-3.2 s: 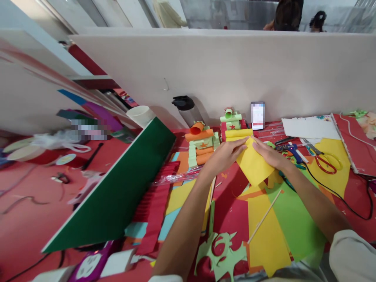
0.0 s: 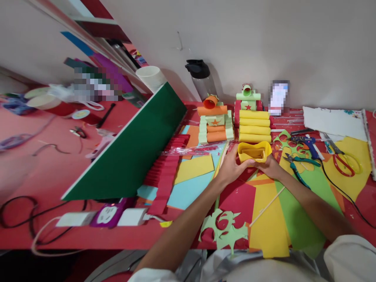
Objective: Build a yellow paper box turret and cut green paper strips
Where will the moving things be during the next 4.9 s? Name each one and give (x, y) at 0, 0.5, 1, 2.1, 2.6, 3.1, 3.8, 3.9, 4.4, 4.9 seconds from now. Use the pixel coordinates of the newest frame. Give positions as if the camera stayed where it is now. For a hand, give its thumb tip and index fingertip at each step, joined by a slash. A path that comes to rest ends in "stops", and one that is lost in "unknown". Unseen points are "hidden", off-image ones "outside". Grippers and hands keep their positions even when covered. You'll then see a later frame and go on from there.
left hand: (254, 159)/(249, 147) (246, 154)/(246, 155) (243, 153)/(237, 156) (246, 150)/(245, 155) (245, 154)/(249, 154) (253, 160)/(251, 158) (254, 161)/(251, 153) (253, 162)/(251, 154) (252, 163)/(254, 152) (252, 159)/(252, 156)
right hand: (249, 163)/(247, 149) (250, 161)/(249, 150) (248, 162)/(250, 148) (248, 162)/(247, 151) (248, 162)/(247, 157) unknown

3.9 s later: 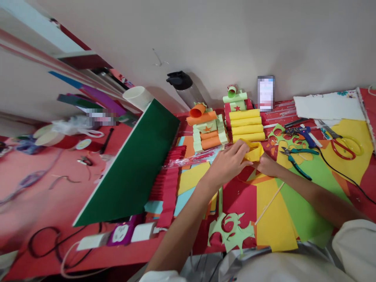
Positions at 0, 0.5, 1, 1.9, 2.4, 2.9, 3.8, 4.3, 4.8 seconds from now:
yellow paper-wrapped box: (253, 152) (252, 154) (253, 154) (250, 156) (250, 155) (244, 156) (247, 155) stops
left hand: (250, 161)/(246, 153) (249, 162)/(249, 150) (247, 158)/(248, 155) (241, 158)/(247, 152) (241, 157)/(247, 152) (234, 158)/(227, 159) (241, 158)/(231, 164) (236, 156)/(233, 161) (232, 157)/(238, 152)

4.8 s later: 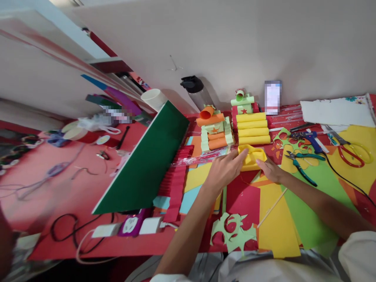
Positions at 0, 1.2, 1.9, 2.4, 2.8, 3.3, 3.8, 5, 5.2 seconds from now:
left hand: (237, 159)/(243, 154) (243, 158)/(244, 145) (247, 150)/(249, 152) (247, 150)/(250, 151) (247, 150)/(253, 147) (248, 150)/(253, 148) (247, 149)/(253, 146) (253, 152)/(256, 149) (254, 153)/(255, 151)
right hand: (255, 160)/(248, 161) (254, 160)/(246, 157) (256, 157)/(248, 154) (258, 148)/(252, 143) (258, 149)/(260, 149) (257, 151)/(258, 153) (258, 153)/(254, 153) (257, 154)/(256, 153) (260, 155)/(258, 154)

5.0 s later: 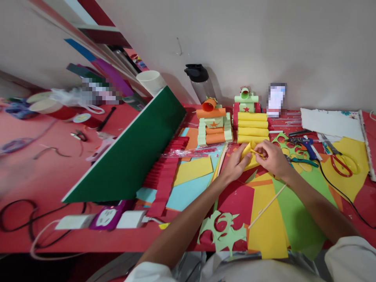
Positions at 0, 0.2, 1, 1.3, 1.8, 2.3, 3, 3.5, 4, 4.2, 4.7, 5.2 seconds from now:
yellow paper-wrapped box: (250, 156) (250, 156) (252, 157) (252, 157) (253, 158) (251, 158) (255, 162) (249, 159) (253, 158) (251, 159) (251, 160) (249, 161)
left hand: (253, 152)/(255, 149) (253, 153)/(254, 151) (259, 155)/(257, 153) (256, 152)/(256, 157) (257, 153)/(256, 156) (254, 154)/(250, 163) (256, 158)/(254, 164) (246, 150)/(244, 156) unknown
right hand: (256, 154)/(255, 153) (259, 155)/(257, 155) (255, 154)/(258, 147) (255, 156)/(250, 147) (250, 170)/(254, 138) (256, 156)/(255, 145) (259, 158)/(268, 165) (254, 172)/(253, 144) (258, 166)/(258, 139) (259, 163)/(258, 137) (259, 163)/(256, 139) (255, 164)/(251, 143)

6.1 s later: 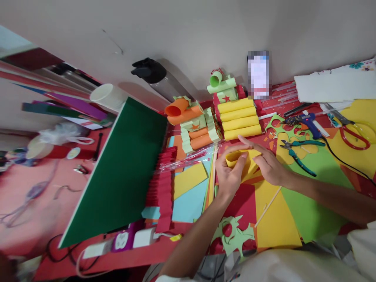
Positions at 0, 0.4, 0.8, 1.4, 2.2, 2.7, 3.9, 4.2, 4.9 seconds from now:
yellow paper-wrapped box: (244, 163) (243, 163) (242, 164) (246, 151) (246, 149) stops
left hand: (245, 154)/(248, 148) (238, 156)/(240, 153) unknown
right hand: (252, 157)/(235, 136) (253, 158)/(234, 136) (254, 158)/(235, 136) (256, 150)/(242, 131) (256, 148)/(259, 146) (255, 146)/(260, 143) (257, 149)/(256, 146) (260, 143)/(260, 147) (259, 142)/(259, 148)

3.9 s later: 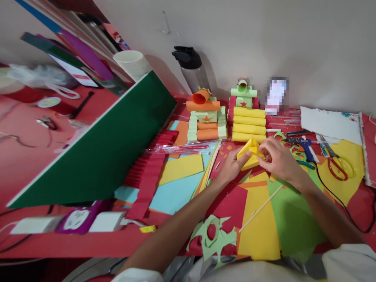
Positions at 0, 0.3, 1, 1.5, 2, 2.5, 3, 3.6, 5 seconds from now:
right hand: (260, 157)/(261, 154) (264, 152)/(264, 156) (263, 152)/(263, 156) (257, 155)/(260, 154) (258, 152)/(263, 152) (260, 154)/(263, 154) (260, 155)/(260, 151) (259, 154)/(257, 155) (253, 155)/(253, 152)

